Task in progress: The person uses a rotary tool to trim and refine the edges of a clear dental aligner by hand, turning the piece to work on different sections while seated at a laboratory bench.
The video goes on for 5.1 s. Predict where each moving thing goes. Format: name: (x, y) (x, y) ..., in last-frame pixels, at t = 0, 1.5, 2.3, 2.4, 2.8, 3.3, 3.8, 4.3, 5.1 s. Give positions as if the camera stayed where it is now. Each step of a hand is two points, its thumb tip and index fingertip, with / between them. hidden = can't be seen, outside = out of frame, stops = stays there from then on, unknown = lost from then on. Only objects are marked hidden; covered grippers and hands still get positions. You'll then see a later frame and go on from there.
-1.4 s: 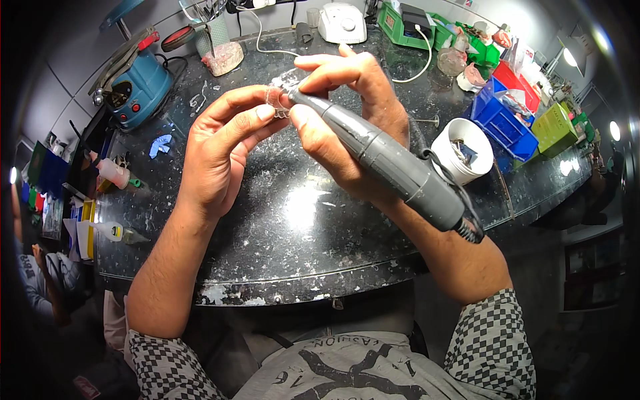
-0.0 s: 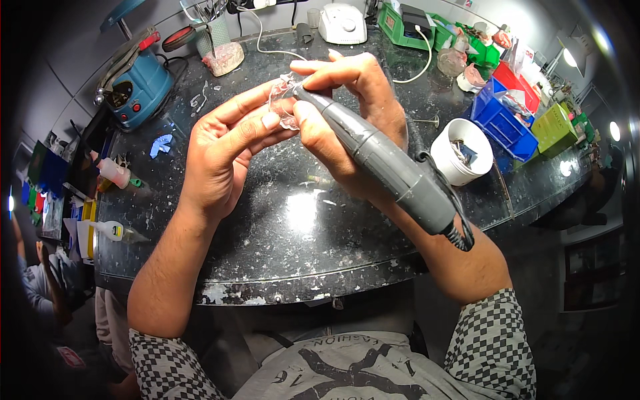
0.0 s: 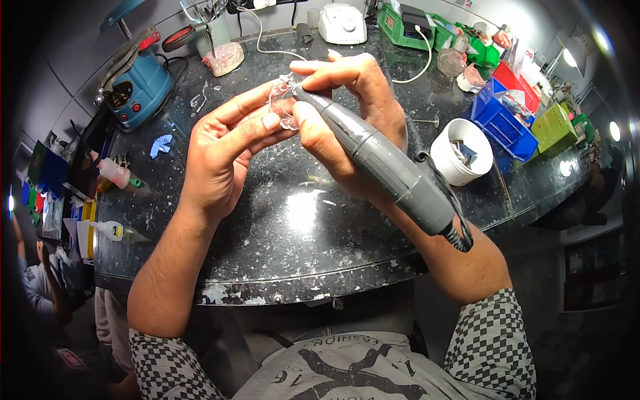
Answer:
clear dental aligner: (283, 100) (282, 98) (284, 98) (283, 99) (282, 99) (281, 99) (277, 95) (275, 95) (290, 117)
gray rotary tool: (381, 162) (382, 166) (383, 166) (380, 166) (380, 167) (382, 168) (384, 167) (390, 152) (383, 143)
left hand: (267, 113)/(279, 84) (267, 116)/(277, 83) (270, 116)/(280, 84) (268, 117)/(280, 85) (268, 116)/(278, 84) (266, 117)/(275, 82) (264, 114)/(271, 82) (262, 112)/(270, 81) (273, 111)/(295, 107)
right hand: (303, 120)/(314, 82) (304, 125)/(310, 92) (303, 129)/(310, 92) (303, 126)/(312, 89) (302, 128)/(309, 91) (304, 127)/(307, 95) (304, 127)/(308, 96) (304, 108)/(321, 76) (304, 99)/(313, 73)

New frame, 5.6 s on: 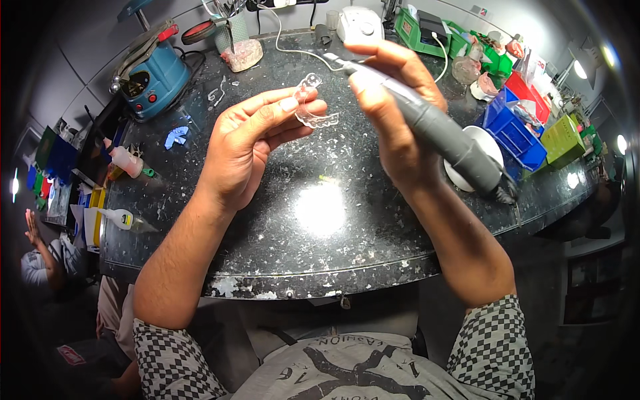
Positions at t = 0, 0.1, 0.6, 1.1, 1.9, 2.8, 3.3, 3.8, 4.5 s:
clear dental aligner: (311, 103) (308, 103) (308, 103) (308, 102) (304, 99) (302, 94) (302, 93) (297, 91) (307, 110)
gray rotary tool: (428, 123) (410, 139) (399, 158) (400, 159) (396, 161) (403, 161) stops
right hand: (359, 85)/(356, 56) (339, 102)/(347, 68) (328, 116)/(336, 90) (326, 120)/(335, 93) (322, 125)/(331, 97) (330, 122)/(338, 91) (330, 122)/(337, 93) (333, 123)/(338, 98) (329, 127)/(333, 100)

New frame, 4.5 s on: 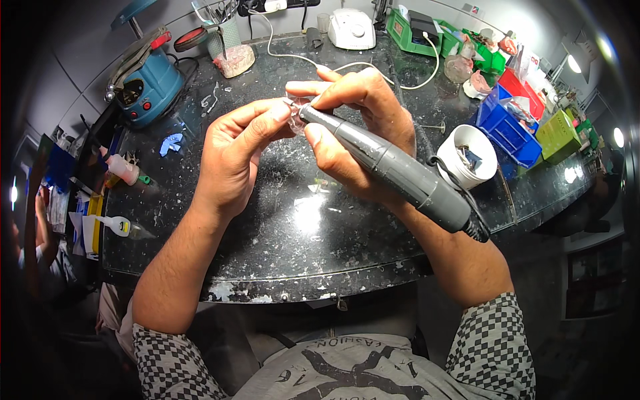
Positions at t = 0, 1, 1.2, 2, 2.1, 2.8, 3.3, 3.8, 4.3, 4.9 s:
clear dental aligner: (297, 115) (295, 107) (294, 107) (294, 107) (294, 106) (296, 104) (296, 108) (280, 98) stops
gray rotary tool: (392, 167) (388, 164) (386, 167) (387, 167) (387, 167) (388, 170) (397, 160) (375, 182) (368, 191) (369, 194)
left hand: (276, 114)/(292, 101) (273, 111)/(293, 96) (275, 111)/(293, 96) (277, 113)/(291, 96) (278, 113)/(292, 97) (279, 112)/(290, 94) (279, 110)/(289, 88) (279, 117)/(265, 96) (276, 121)/(263, 102) (278, 121)/(261, 102)
right hand: (318, 132)/(321, 105) (318, 126)/(322, 102) (318, 128)/(322, 102) (317, 127)/(322, 100) (318, 128)/(322, 102) (316, 131)/(318, 106) (320, 123)/(338, 87) (305, 139)/(313, 111) (299, 149)/(302, 116) (303, 148)/(306, 115)

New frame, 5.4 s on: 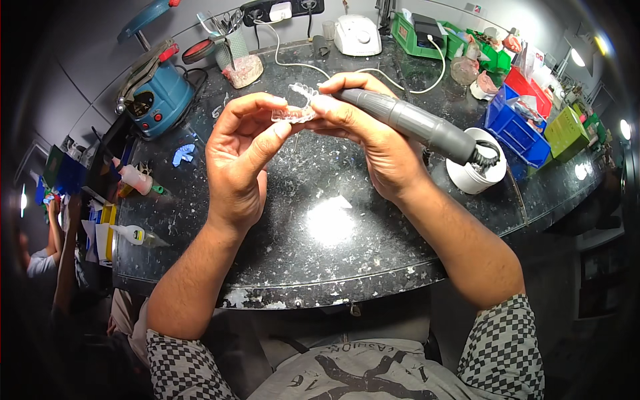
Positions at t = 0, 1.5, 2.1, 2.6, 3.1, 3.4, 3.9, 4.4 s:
clear dental aligner: (298, 106) (299, 90) (299, 91) (298, 93) (300, 92) (297, 94) (315, 99) (304, 108)
gray rotary tool: (410, 122) (396, 162) (383, 181) (373, 194) (376, 194) (375, 195) (412, 146) (407, 154)
left hand: (281, 127)/(277, 100) (278, 119)/(280, 100) (286, 125)/(283, 104) (289, 130)/(287, 106) (294, 130)/(290, 110) (291, 130)/(288, 110) (298, 130)/(304, 113) (299, 127)/(302, 122)
right hand: (330, 99)/(329, 86) (321, 130)/(330, 102) (312, 145)/(317, 115) (309, 153)/(311, 120) (312, 149)/(318, 119) (312, 152)/(315, 120) (331, 99)/(341, 81) (324, 115)/(329, 90)

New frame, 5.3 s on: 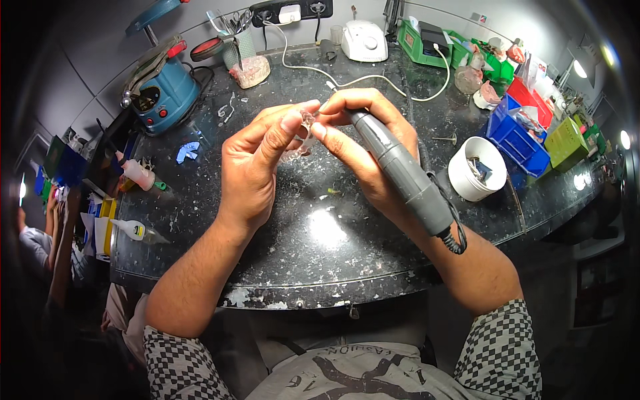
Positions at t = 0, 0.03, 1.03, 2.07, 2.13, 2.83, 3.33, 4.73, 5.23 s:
clear dental aligner: (303, 133) (302, 133) (307, 117) (300, 114) (299, 114) (305, 116) (300, 122) (310, 120) (310, 123)
gray rotary tool: (401, 170) (401, 170) (408, 169) (399, 187) (399, 186) (406, 185) (404, 186) (392, 177) (393, 166)
left hand: (290, 118)/(306, 105) (292, 121)/(307, 107) (298, 129)/(297, 110) (303, 132)/(292, 115) (303, 132)/(292, 116) (309, 134)/(295, 106) (304, 136)/(294, 114) (309, 138)/(302, 107) (310, 135)/(297, 100)
right hand: (323, 131)/(328, 114) (323, 131)/(328, 113) (334, 136)/(339, 111) (328, 147)/(332, 118) (328, 148)/(331, 119) (331, 145)/(336, 114) (323, 156)/(336, 125) (328, 127)/(325, 96) (325, 129)/(326, 95)

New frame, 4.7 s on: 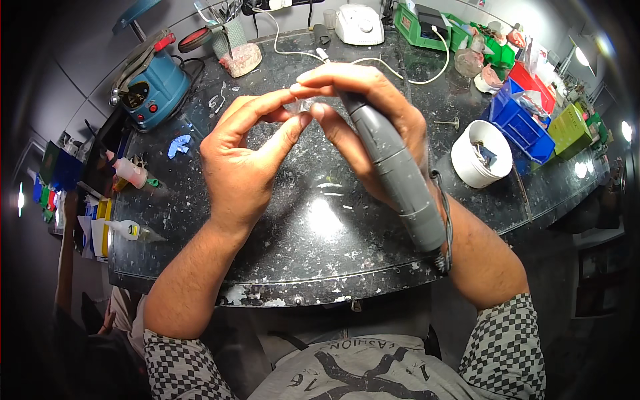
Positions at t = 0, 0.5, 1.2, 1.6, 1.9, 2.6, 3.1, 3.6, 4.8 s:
clear dental aligner: (300, 105) (301, 108) (306, 103) (302, 100) (301, 99) (316, 106) (309, 97) (302, 92) (299, 97)
gray rotary tool: (391, 164) (392, 152) (410, 134) (402, 136) (404, 137) (373, 164) (393, 150) (422, 127) (411, 133)
left hand: (301, 125)/(292, 92) (301, 121)/(286, 84) (293, 117)/(288, 97) (289, 114)/(283, 92) (288, 115)/(282, 93) (305, 123)/(299, 103) (298, 120)/(290, 99) (283, 114)/(282, 97) (281, 115)/(282, 99)
right hand: (319, 111)/(313, 76) (316, 113)/(316, 77) (331, 95)/(339, 67) (327, 101)/(335, 68) (327, 101)/(337, 65) (326, 111)/(322, 84) (325, 107)/(337, 72) (339, 92)/(342, 75) (323, 105)/(327, 93)

